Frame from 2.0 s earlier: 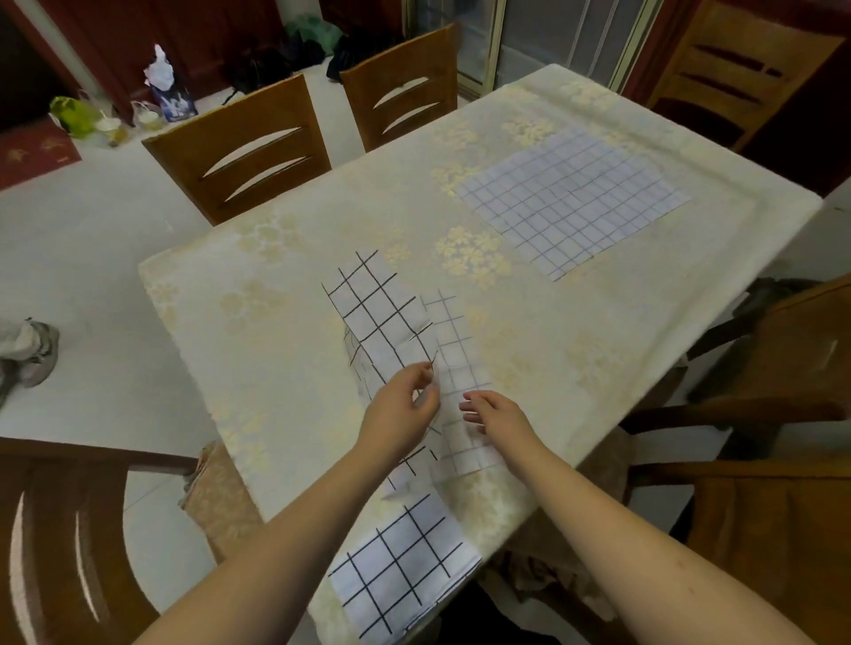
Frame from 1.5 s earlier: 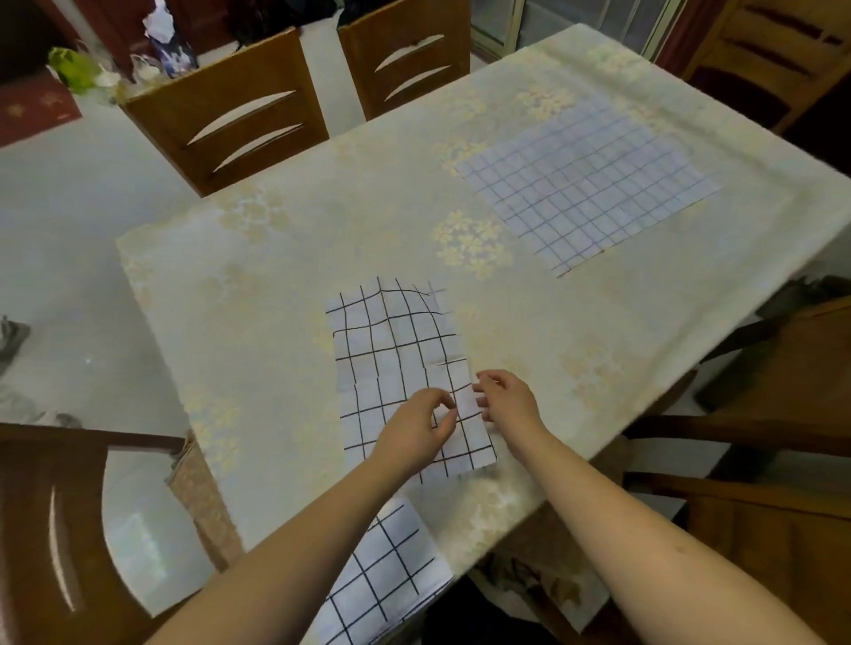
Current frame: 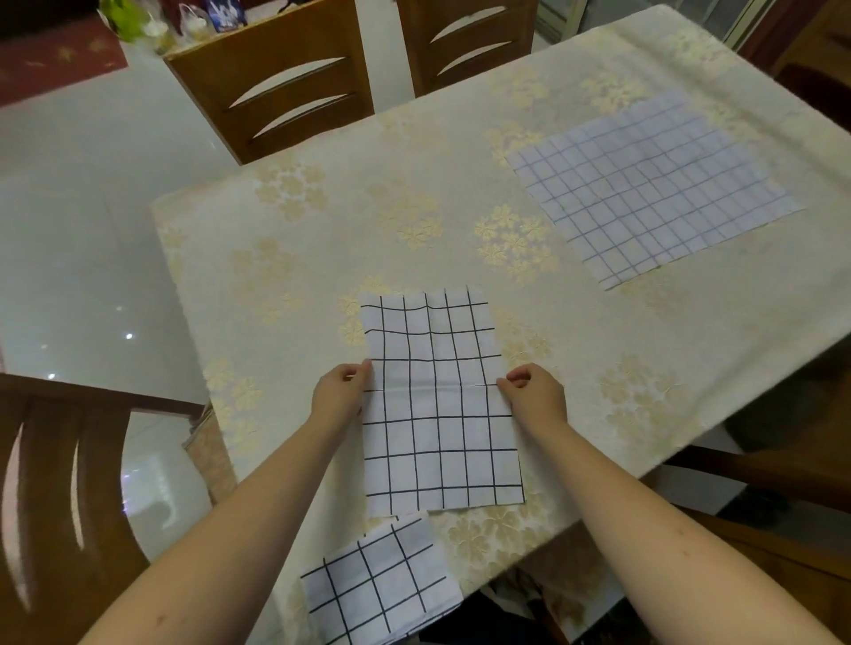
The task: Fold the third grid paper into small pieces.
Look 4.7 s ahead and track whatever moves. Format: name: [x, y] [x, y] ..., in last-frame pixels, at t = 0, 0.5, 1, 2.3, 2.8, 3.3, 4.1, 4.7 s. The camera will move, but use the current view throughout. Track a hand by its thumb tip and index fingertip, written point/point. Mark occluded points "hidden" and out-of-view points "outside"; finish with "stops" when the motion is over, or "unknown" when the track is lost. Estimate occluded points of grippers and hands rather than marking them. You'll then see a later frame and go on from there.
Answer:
white cloth with black grid: [436, 394] [434, 390] [433, 388] [438, 420] [433, 447] [434, 442] [432, 437] [443, 426]
left hand: [365, 359]/[368, 373] [381, 336]/[379, 345] [368, 337]/[372, 341] [359, 392]/[365, 391] [349, 466]/[366, 464] [357, 407]/[361, 389] [372, 376]/[374, 367] [388, 366]/[386, 359]
right hand: [501, 377]/[509, 379] [505, 378]/[505, 373] [506, 374]/[511, 366] [511, 416]/[503, 405] [549, 438]/[538, 427] [497, 414]/[500, 390] [449, 381]/[461, 378] [481, 382]/[487, 376]

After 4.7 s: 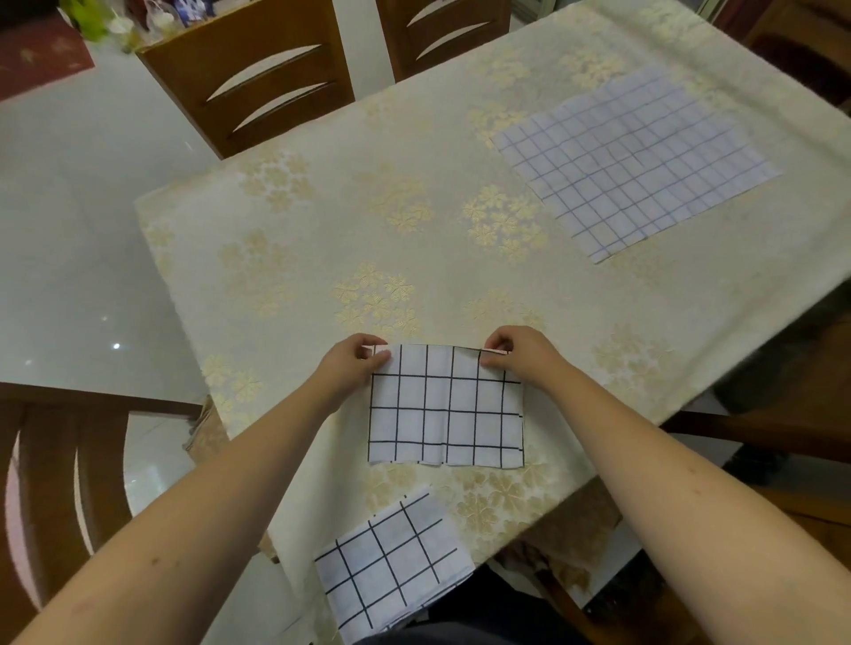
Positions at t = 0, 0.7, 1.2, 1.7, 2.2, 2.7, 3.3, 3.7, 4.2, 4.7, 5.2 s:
white cloth with black grid: [445, 404] [465, 383] [459, 364] [474, 389] [469, 392] [468, 388] [440, 413] [407, 458] [389, 557] [392, 579] [395, 569]
left hand: [388, 350]/[385, 343] [406, 381]/[402, 380] [417, 320]/[416, 317] [430, 417]/[440, 404] [426, 388]/[413, 342] [428, 367]/[423, 367] [389, 427]/[379, 440] [349, 467]/[342, 457] [329, 580]/[318, 568] [324, 598]/[327, 601] [323, 590]/[325, 597]
right hand: [480, 359]/[485, 353] [506, 342]/[508, 344] [511, 368]/[508, 369] [527, 344]/[509, 367] [508, 371]/[506, 365] [515, 368]/[512, 362] [488, 386]/[487, 385] [461, 442]/[462, 429] [448, 531]/[449, 511] [449, 548]/[447, 532] [448, 536]/[448, 521]

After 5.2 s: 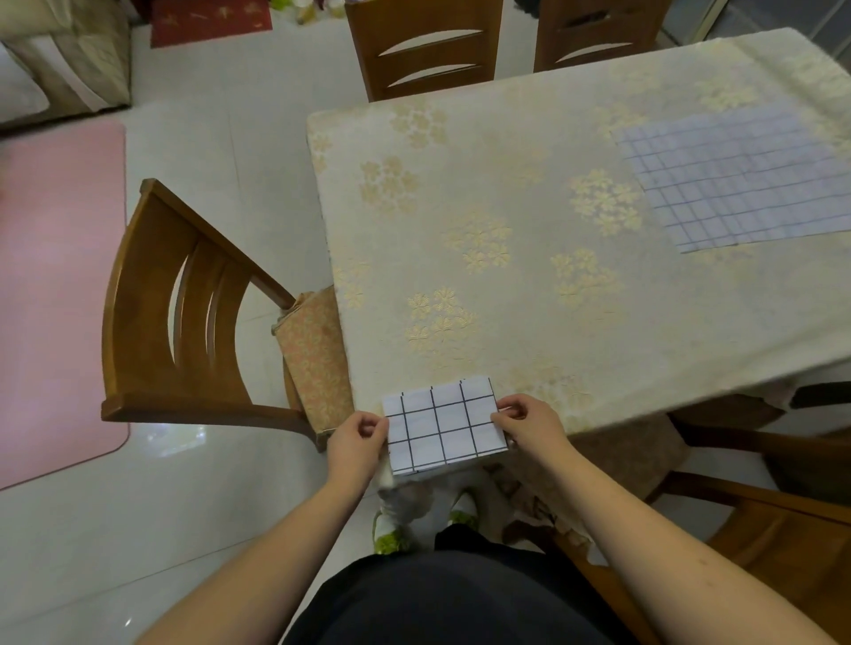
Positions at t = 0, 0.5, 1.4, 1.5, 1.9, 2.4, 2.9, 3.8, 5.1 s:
left hand: [384, 420]/[385, 426] [388, 413]/[387, 416] [437, 451]/[426, 409] [439, 450]/[428, 408] [439, 449]/[416, 399] [416, 410]/[412, 376] [336, 458]/[314, 430] [34, 554]/[36, 523] outside
right hand: [494, 415]/[496, 406] [491, 412]/[495, 404] [461, 426]/[467, 395] [463, 427]/[468, 395] [463, 427]/[466, 390] [457, 391]/[457, 365] [370, 429]/[370, 396] [58, 520]/[85, 482] outside

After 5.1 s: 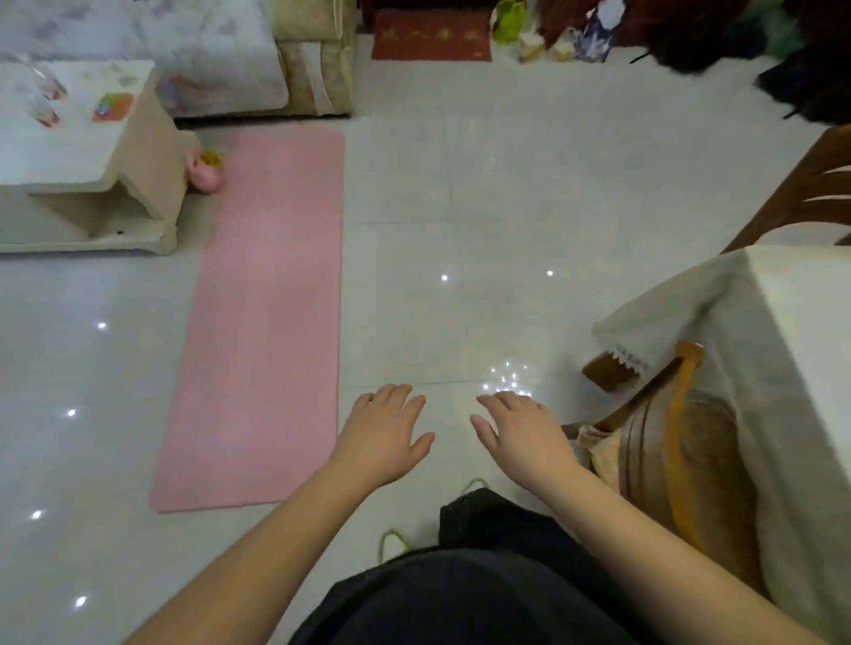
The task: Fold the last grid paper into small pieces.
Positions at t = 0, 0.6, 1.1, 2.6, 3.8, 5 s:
left hand: [433, 430]/[423, 393] [536, 242]/[531, 221] [594, 112]/[588, 118] outside outside outside
right hand: [474, 414]/[479, 392] [573, 227]/[575, 240] [608, 138]/[622, 145] outside outside outside

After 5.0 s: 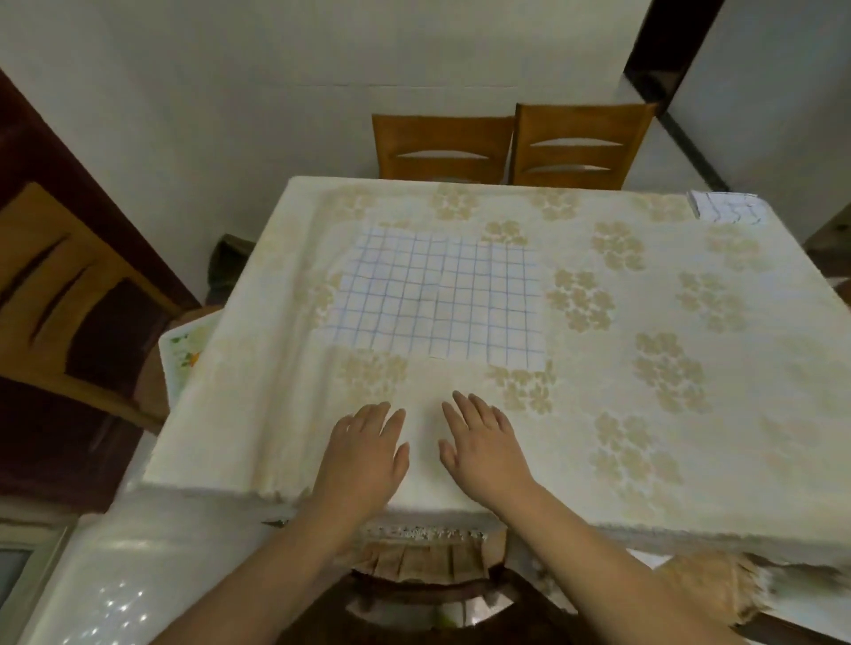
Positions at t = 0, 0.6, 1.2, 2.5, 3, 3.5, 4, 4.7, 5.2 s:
white grid cloth with pale bluish reverse: [439, 295] [439, 293] [432, 322] [389, 433] [382, 432] [374, 421] [391, 407] [400, 405] [397, 402]
left hand: [402, 451]/[392, 435] [379, 427]/[373, 412] [372, 449]/[370, 433] [275, 533]/[301, 496] [218, 528]/[232, 507] [222, 421]/[224, 423] [260, 360]/[248, 379] [293, 358]/[286, 352] [355, 428]/[355, 399]
right hand: [445, 439]/[451, 415] [428, 380]/[434, 355] [419, 411]/[430, 394] [466, 545]/[446, 497] [509, 531]/[498, 518] [524, 467]/[525, 463] [516, 383]/[526, 381] [508, 373]/[512, 374] [432, 420]/[441, 393]

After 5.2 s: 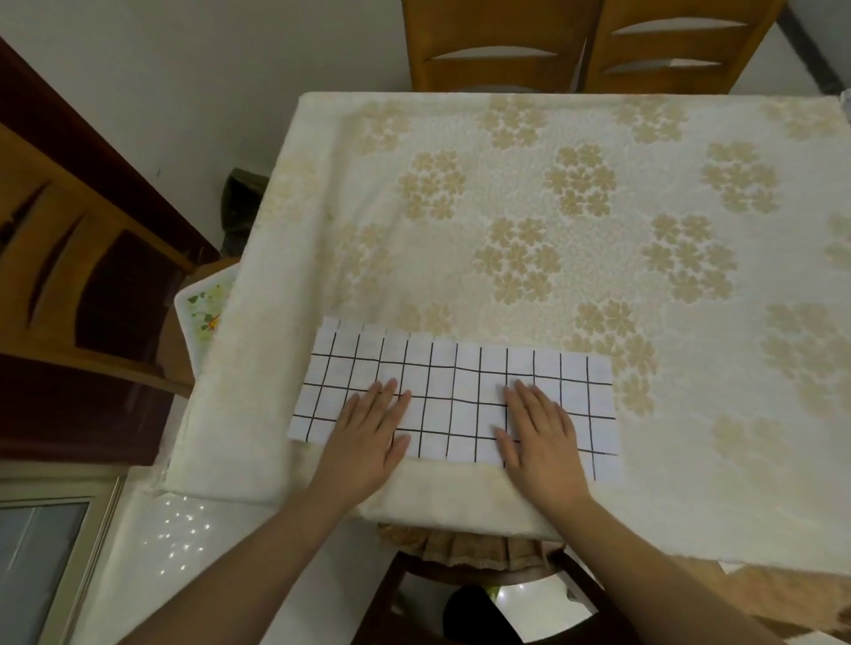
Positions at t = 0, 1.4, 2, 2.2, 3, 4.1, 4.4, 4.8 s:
white grid cloth with pale bluish reverse: [455, 400] [456, 397] [446, 402] [440, 411] [435, 422] [427, 436] [426, 437] [420, 453]
left hand: [404, 433]/[401, 393] [302, 395]/[284, 389] [300, 417]/[288, 415] [294, 430]/[287, 428] [284, 442]/[282, 442] [403, 482]/[407, 488] [406, 489]/[401, 494] [389, 496]/[388, 499]
right hand: [501, 426]/[509, 389] [590, 436]/[615, 416] [580, 456]/[600, 471] [590, 475]/[606, 486] [587, 487]/[604, 498] [449, 369]/[449, 376] [426, 368]/[451, 379] [420, 395]/[460, 396]

